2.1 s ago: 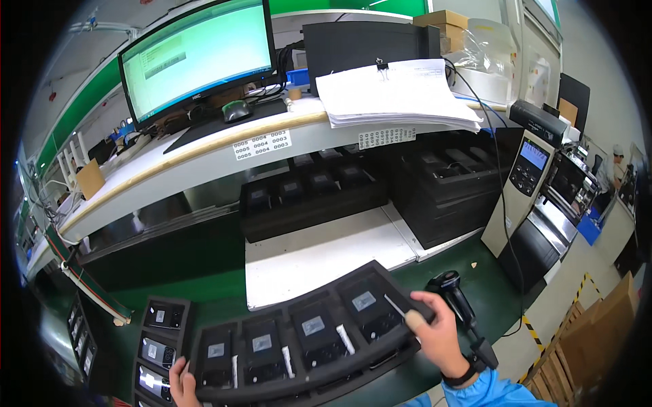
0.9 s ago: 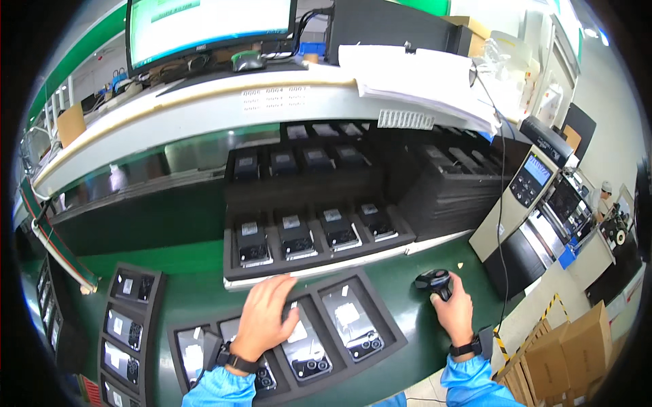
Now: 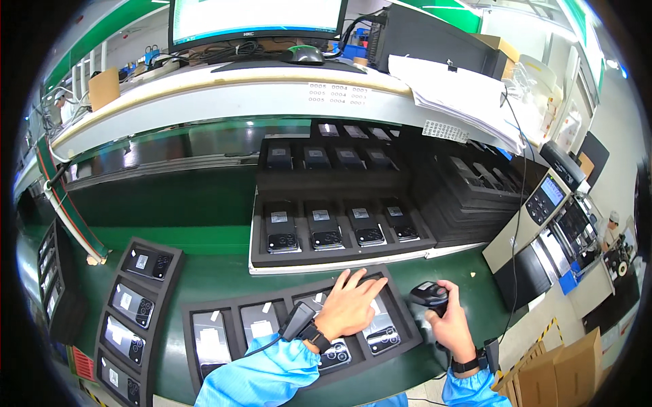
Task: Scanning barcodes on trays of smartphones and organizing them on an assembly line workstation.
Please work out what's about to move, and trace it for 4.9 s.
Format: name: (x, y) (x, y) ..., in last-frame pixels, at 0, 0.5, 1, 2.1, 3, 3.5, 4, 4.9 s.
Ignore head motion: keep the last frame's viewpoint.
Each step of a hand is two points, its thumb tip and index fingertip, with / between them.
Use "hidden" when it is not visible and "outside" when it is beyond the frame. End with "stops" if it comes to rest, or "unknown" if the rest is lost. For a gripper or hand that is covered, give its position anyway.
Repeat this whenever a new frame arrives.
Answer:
black handheld barcode scanner: (432, 299) (431, 288) (431, 289) (433, 286) (413, 303) (426, 299) (435, 296) (435, 296)
dark smartphone: (379, 326) (376, 323) (378, 323) (386, 319) (373, 334) (375, 337) (378, 340) (397, 325)
left hand: (368, 308)/(383, 278) (382, 296)/(374, 276) (378, 296)/(373, 265) (378, 296)/(373, 257) (386, 289)/(380, 254) (390, 283)/(383, 249) (393, 286)/(384, 252) (372, 292)/(364, 272)
right hand: (429, 313)/(441, 282) (430, 301)/(440, 275) (427, 300)/(440, 275) (427, 299)/(441, 274) (426, 293)/(443, 266) unknown

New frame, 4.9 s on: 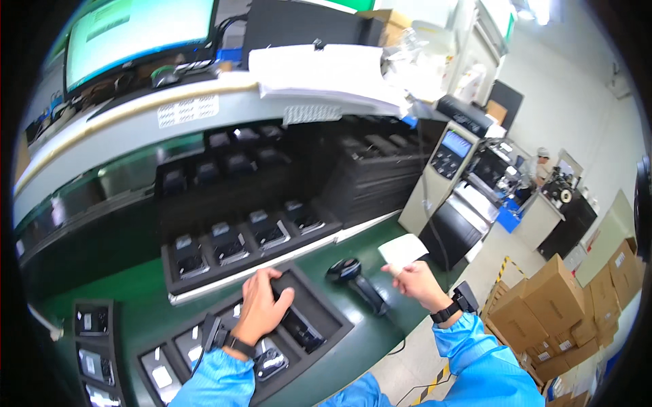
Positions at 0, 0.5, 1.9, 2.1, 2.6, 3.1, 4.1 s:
black handheld barcode scanner: (354, 280) (354, 280) (280, 333) (292, 321) (335, 281) (354, 268) (351, 270)
dark smartphone: (300, 326) (301, 326) (287, 314) stops
dark smartphone: (267, 356) (267, 356) (267, 356) (267, 356) (258, 352) (253, 358) (256, 357)
white printed label: (403, 251) (327, 315) hidden hidden (326, 314) stops
left hand: (289, 292)/(275, 275) (296, 293)/(279, 277) (251, 321)/(249, 298) (253, 319)/(254, 295) (256, 320)/(251, 302) (253, 310)/(241, 296) (255, 309)/(243, 288)
right hand: (388, 267)/(383, 272) (334, 320)/(353, 324) (293, 350)/(292, 306) (307, 338)/(304, 292) (344, 293)/(343, 256) (361, 275)/(363, 246) (356, 272)/(363, 245)

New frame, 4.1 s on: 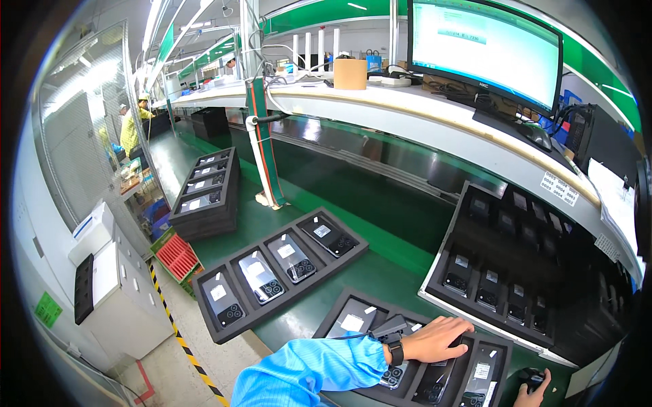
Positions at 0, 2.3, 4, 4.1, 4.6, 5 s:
black handheld barcode scanner: (531, 380) (525, 385) (419, 368) (419, 368) (529, 370) (542, 376)
left hand: (463, 349)/(468, 328) (464, 349)/(461, 336) (420, 328)/(421, 328) (419, 328)/(421, 328) (427, 333)/(424, 330) (426, 326)/(422, 320)

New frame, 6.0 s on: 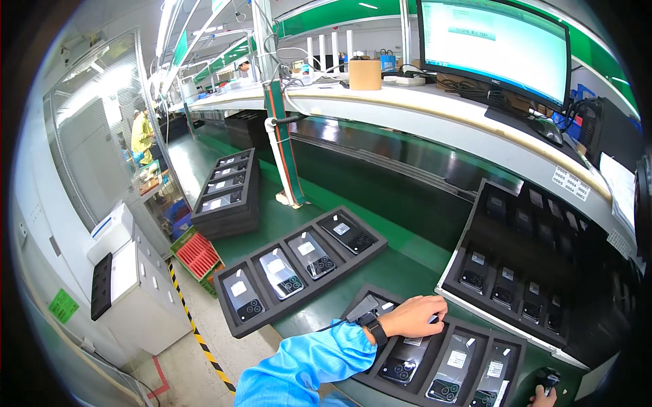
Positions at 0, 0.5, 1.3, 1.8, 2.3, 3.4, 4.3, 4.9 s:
black handheld barcode scanner: (548, 381) (546, 380) (548, 380) (551, 387) (542, 391) (542, 391) (520, 368) (395, 350)
dark smartphone: (406, 357) (405, 357) (405, 357) (410, 359) (411, 335) (401, 351) (409, 344) (409, 344)
white printed label: hidden hidden hidden hidden hidden (421, 362) (427, 376) (427, 376)
left hand: (438, 325)/(435, 318) (438, 325)/(434, 318) (438, 325)/(435, 318) (444, 327)/(441, 319) (421, 315)/(419, 310) (427, 316)/(442, 306) (386, 300)/(391, 287) (378, 290)/(386, 283)

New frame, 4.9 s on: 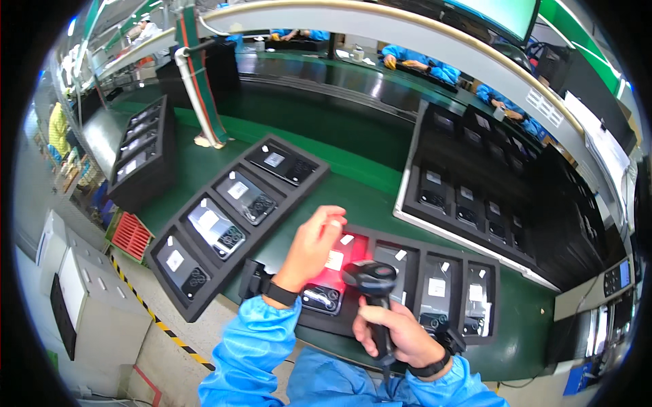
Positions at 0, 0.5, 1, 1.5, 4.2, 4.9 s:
black handheld barcode scanner: (374, 292) (469, 301) (529, 311) (526, 304) (531, 314) (531, 314)
dark smartphone: (328, 277) (330, 281) (367, 285) (358, 283) (358, 285) (365, 289)
left hand: (336, 224)/(342, 215) (351, 248)/(343, 221) (387, 255)/(381, 225) (379, 242)/(377, 231) (381, 242)/(380, 232) (387, 250)/(382, 230)
right hand: (364, 308)/(359, 313) (458, 323)/(453, 321) (518, 315)/(519, 315) (520, 313)/(520, 311) unknown

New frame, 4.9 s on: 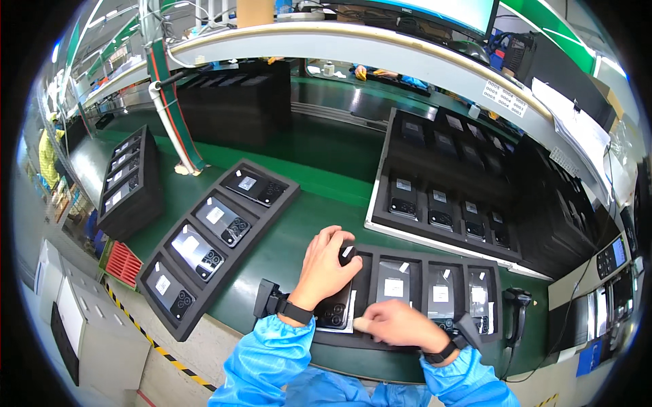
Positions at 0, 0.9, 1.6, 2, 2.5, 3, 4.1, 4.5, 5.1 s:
black foam tray of phones: (418, 297) (407, 291) (457, 205) stops
black foam tray of phones: (209, 236) (209, 236) (209, 236) (206, 246) (311, 338) (407, 330) (391, 310) stops
stack of black foam trays: (234, 102) (234, 102) (234, 102) (234, 102) (234, 102) (234, 102) (291, 125) (298, 125) (285, 134)
dark smartphone: (479, 300) (488, 289) (504, 221) (504, 221) (504, 221) (504, 221) (504, 221) (504, 221) hidden
dark smartphone: (441, 295) (433, 294) (475, 209) (475, 209) (475, 209) (475, 209) (475, 209) (475, 209) hidden
dark smartphone: (393, 288) (378, 288) (441, 195) (441, 195) (441, 195) (441, 195) (441, 195) (441, 195) hidden
dark smartphone: (336, 299) (326, 280) (401, 183) (401, 183) (401, 183) (401, 183) (401, 183) hidden hidden
white printed label: (491, 316) (509, 302) (514, 234) (514, 234) (514, 234) (514, 234) (514, 234) hidden hidden
left hand: (356, 260)/(350, 241) (277, 273)/(275, 270) (357, 190)/(345, 170) (185, 222)/(182, 225) (326, 304)/(318, 300) (345, 172)/(337, 168) (306, 178)/(289, 165) (314, 183)/(295, 173) (259, 204)/(243, 187)
right hand: (361, 326)/(370, 330) (509, 310)/(505, 300) (508, 255)/(521, 238) (483, 294)/(485, 285) (431, 343)/(441, 321) (492, 335)/(499, 323) (467, 260)/(467, 246) (357, 163)/(355, 160) (315, 182)/(330, 172)

